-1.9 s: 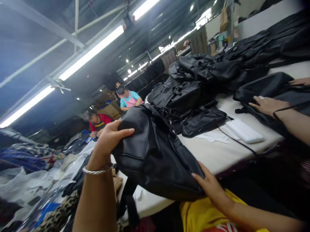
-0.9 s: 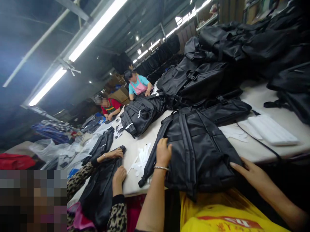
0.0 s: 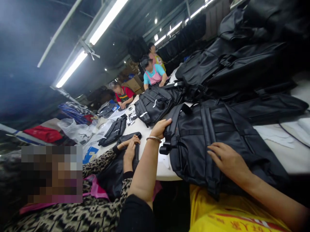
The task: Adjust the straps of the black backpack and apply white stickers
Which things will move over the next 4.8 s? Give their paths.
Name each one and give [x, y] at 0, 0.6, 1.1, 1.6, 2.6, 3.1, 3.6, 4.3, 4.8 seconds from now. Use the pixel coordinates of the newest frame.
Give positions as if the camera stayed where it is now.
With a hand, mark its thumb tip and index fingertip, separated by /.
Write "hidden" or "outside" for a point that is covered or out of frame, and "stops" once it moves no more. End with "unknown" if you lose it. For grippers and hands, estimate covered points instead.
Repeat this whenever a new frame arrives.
black backpack: [220, 142] [229, 143] [229, 145] [224, 147] [221, 144] [219, 143] [215, 144] [215, 143] [216, 147]
left hand: [172, 120]/[172, 123] [184, 119]/[189, 117] [186, 116]/[190, 111] [219, 121]/[223, 122] [189, 120]/[192, 121] [186, 119]/[187, 120] unknown
right hand: [209, 154]/[207, 148] [193, 138]/[195, 132] [193, 131]/[196, 129] [209, 132]/[212, 132] [199, 147]/[203, 154] [190, 162]/[194, 171] [184, 161]/[186, 170] [192, 135]/[196, 135] [193, 134]/[195, 135]

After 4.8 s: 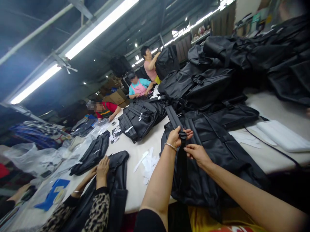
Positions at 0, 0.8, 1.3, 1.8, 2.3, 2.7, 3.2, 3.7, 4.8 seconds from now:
black backpack: [207, 160] [211, 159] [193, 143] [199, 161] [197, 161] [198, 164] [198, 159] [201, 156] [233, 160]
left hand: [180, 127]/[184, 130] [180, 125]/[185, 128] [184, 137]/[188, 139] [188, 145]/[191, 146] [183, 144]/[185, 147] [186, 149]/[188, 150] [185, 163]/[185, 159] [181, 165]/[180, 161] [216, 99]/[218, 96]
right hand: [184, 148]/[185, 148] [186, 137]/[187, 133] [184, 135]/[186, 134] [185, 141]/[188, 138] [185, 134]/[188, 134] [182, 143]/[181, 142] [182, 134]/[182, 134] [204, 150]/[203, 145] [263, 140]/[262, 146]

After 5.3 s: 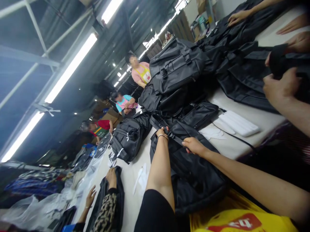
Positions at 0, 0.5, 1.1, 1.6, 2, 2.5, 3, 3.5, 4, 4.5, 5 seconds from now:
black backpack: [186, 164] [187, 163] [184, 161] [180, 162] [179, 168] [177, 166] [181, 170] stops
right hand: [183, 144]/[186, 148] [198, 148]/[201, 153] [203, 153]/[211, 157] [202, 160]/[208, 166] [194, 144]/[191, 137] [196, 151]/[196, 150] [222, 169]/[222, 167] [208, 170]/[215, 174] [216, 172]/[218, 175] [218, 174]/[211, 164] [204, 172]/[212, 178]

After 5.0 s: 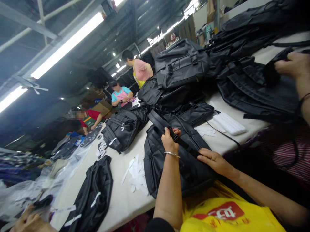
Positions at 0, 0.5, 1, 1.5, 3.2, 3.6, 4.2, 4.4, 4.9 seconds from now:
black backpack: [178, 155] [177, 152] [176, 153] [175, 153] [178, 152] [177, 158] [177, 158] [175, 156] [172, 154]
left hand: [165, 128]/[171, 129] [163, 133]/[167, 134] [162, 136]/[166, 136] [165, 136]/[168, 137] [198, 159]/[192, 151] [243, 195]/[243, 189] [180, 139]/[185, 135] [187, 145]/[191, 140] [192, 150]/[192, 143]
right hand: [199, 157]/[204, 164] [186, 152]/[186, 156] [183, 155]/[184, 159] [185, 155]/[185, 157] [197, 158]/[200, 165] [204, 146]/[199, 155] [184, 130]/[184, 131] [200, 148]/[198, 150] [201, 155]/[202, 158]

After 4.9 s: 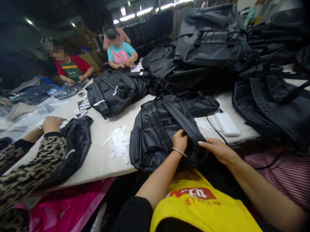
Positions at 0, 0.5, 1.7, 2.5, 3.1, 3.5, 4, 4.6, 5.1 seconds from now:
black backpack: [166, 134] [165, 134] [166, 135] [174, 134] [171, 134] [164, 138] [161, 138] [165, 133] [170, 133]
white sticker strip: hidden hidden hidden hidden hidden hidden [196, 122] [201, 130] [177, 150]
left hand: [188, 136]/[189, 130] [187, 140]/[182, 135] [197, 137]/[194, 141] [177, 139]/[181, 142] [182, 147]/[181, 147] [179, 147]/[179, 148] [177, 147]/[177, 149] [170, 145]/[174, 147] [168, 143]/[172, 145]
right hand: [199, 143]/[197, 146] [199, 146]/[197, 145] [198, 147]/[199, 150] [202, 156]/[205, 150] [193, 156]/[191, 155] [202, 135]/[200, 134] [200, 126]/[201, 125] [204, 134]/[204, 135] [176, 149]/[174, 150]

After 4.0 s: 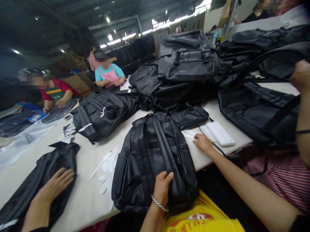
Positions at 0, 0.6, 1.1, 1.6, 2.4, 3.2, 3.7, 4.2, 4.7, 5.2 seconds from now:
black backpack: [155, 164] [158, 158] [164, 157] [164, 158] [164, 159] [159, 161] stops
white sticker strip: [190, 137] [196, 149] [174, 179] [161, 171] [155, 174] [156, 179] stops
left hand: [174, 173]/[175, 175] [166, 174]/[171, 175] [163, 172]/[168, 173] [171, 175]/[174, 174] [165, 178]/[148, 167] [164, 179]/[162, 180] [158, 181]/[159, 175] [158, 184]/[155, 174] stops
right hand: [195, 141]/[195, 139] [200, 154]/[200, 154] [173, 178]/[172, 178] [173, 180]/[172, 178] [169, 174]/[174, 176] [171, 177]/[170, 179] [159, 179]/[162, 182] stops

